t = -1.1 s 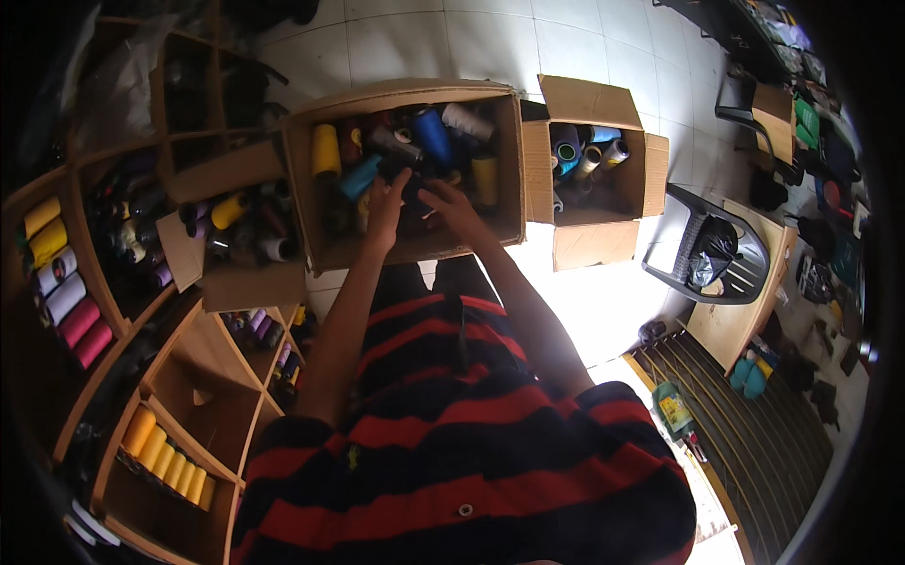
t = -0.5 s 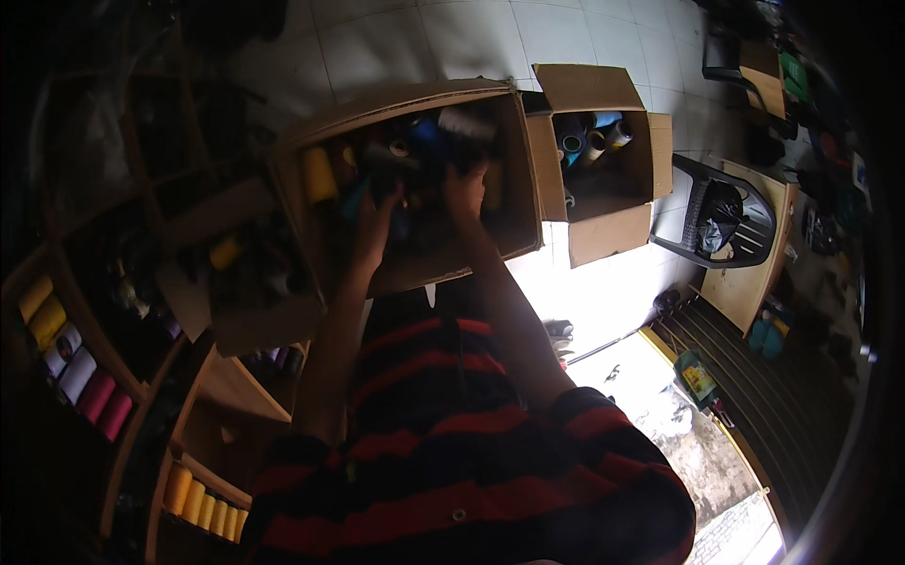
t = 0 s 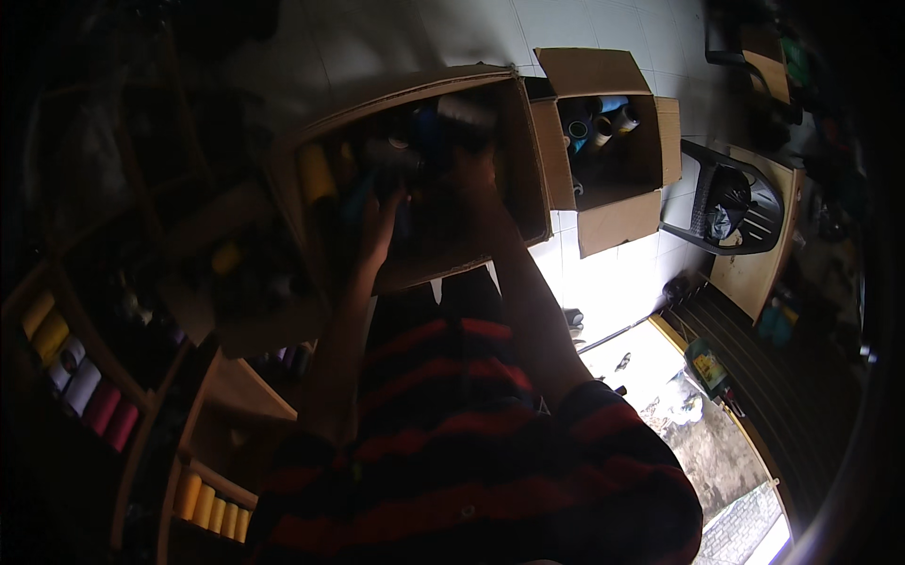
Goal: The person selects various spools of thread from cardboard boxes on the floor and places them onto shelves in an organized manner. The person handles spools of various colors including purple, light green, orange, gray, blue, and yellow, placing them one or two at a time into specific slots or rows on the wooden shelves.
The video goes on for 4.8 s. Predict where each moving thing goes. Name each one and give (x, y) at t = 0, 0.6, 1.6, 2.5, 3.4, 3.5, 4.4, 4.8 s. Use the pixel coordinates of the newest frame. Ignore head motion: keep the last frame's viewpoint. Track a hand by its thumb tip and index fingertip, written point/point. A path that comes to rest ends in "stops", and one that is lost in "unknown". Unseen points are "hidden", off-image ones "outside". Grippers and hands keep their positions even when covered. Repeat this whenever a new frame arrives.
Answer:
large blue thread spool: (426, 133) (426, 133) (426, 133) hidden (352, 291) (333, 338) (309, 447) (251, 418)
blue thread spool: hidden (473, 179) (452, 171) (524, 206) (420, 278) (383, 330) (330, 474) (251, 454)
left hand: (402, 185)/(398, 176) (422, 190)/(413, 173) (431, 210)/(404, 174) (431, 162)/(444, 135) (332, 302)/(338, 256) (305, 346)/(328, 304) (311, 440)/(296, 433) (251, 406)/(246, 411)
right hand: (449, 151)/(490, 135) (495, 165)/(505, 146) (436, 181)/(463, 133) (506, 186)/(485, 168) (425, 176)/(389, 229) (383, 214)/(353, 264) (301, 415)/(313, 409) (235, 405)/(214, 396)

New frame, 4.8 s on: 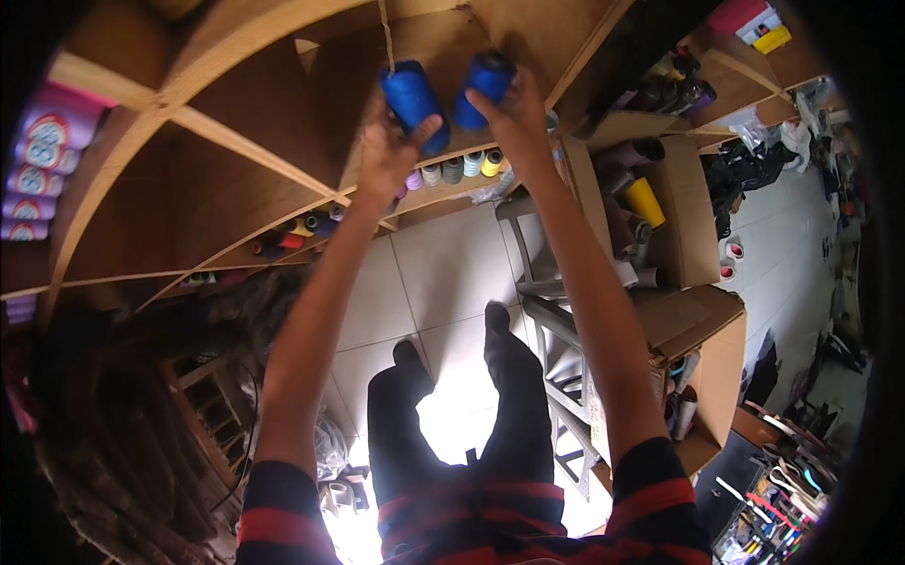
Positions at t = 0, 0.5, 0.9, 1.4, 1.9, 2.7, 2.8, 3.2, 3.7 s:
large blue thread spool: (414, 106) (411, 74) (411, 75) (414, 73) (417, 66) (434, 2) (436, 2) (433, 9) hidden
blue thread spool: (484, 89) (466, 8) outside outside outside outside outside outside hidden
left hand: (440, 119)/(405, 98) (433, 95)/(402, 73) (427, 105)/(398, 82) (430, 103)/(396, 79) (417, 106)/(397, 77) (423, 100)/(407, 82) (422, 102)/(407, 86) (424, 106)/(415, 97) (429, 269)/(439, 246)
right hand: (471, 95)/(495, 67) (462, 4)/outside (475, 11)/(469, 9) (454, 33)/(446, 24) (421, 95)/(430, 66) (426, 15)/(452, 11) (428, 14)/(452, 13) (446, 49)/(454, 49) (563, 305)/(555, 295)

